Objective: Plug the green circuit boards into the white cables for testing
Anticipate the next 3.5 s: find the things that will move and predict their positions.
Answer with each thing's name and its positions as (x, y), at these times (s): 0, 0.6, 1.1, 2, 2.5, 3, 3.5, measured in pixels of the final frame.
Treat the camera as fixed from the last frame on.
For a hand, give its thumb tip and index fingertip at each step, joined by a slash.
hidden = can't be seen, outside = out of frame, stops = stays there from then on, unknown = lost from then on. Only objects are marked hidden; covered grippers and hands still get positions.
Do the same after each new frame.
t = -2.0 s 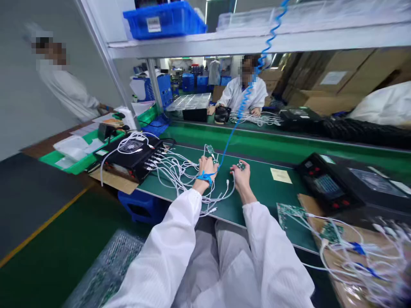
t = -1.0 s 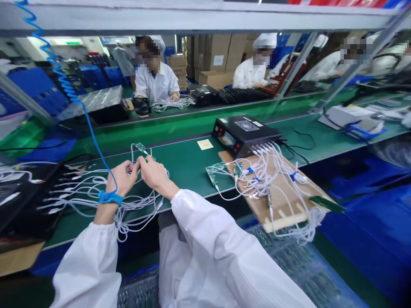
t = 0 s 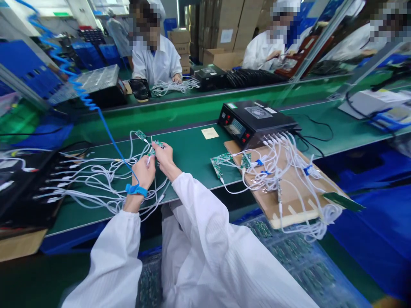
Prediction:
handful of green circuit boards: (159, 145) (170, 136) (151, 146) (157, 145) (153, 153) (163, 142) (159, 131)
left hand: (153, 159)/(152, 168) (153, 147)/(153, 148) (144, 141)/(142, 144) (143, 157)/(142, 160) (140, 155)/(141, 162) (153, 162)/(153, 164) (136, 131)/(135, 130)
right hand: (154, 142)/(158, 144) (163, 136)/(166, 134) (146, 146)/(144, 143) (149, 137)/(151, 140) (146, 137)/(149, 144) (166, 133)/(167, 134) (151, 131)/(156, 128)

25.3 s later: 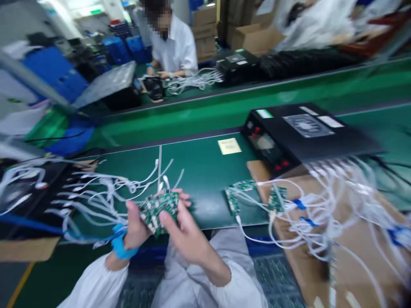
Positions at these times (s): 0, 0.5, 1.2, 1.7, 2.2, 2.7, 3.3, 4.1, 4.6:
stack of green circuit boards: (159, 210) (109, 172) (118, 163) (119, 163) (116, 161) (116, 158) (118, 154) (119, 154) (117, 151)
white test cable: hidden hidden (147, 176) (142, 180) (139, 180) (140, 180) (139, 182) (139, 182) hidden
right hand: (157, 217)/(161, 191) (123, 168)/(132, 165) (139, 162)/(141, 162) (134, 163)/(134, 163) (132, 162)/(132, 163) (134, 162)/(134, 163) (133, 162)/(132, 164) (133, 162)/(134, 163) (127, 158)/(129, 151)

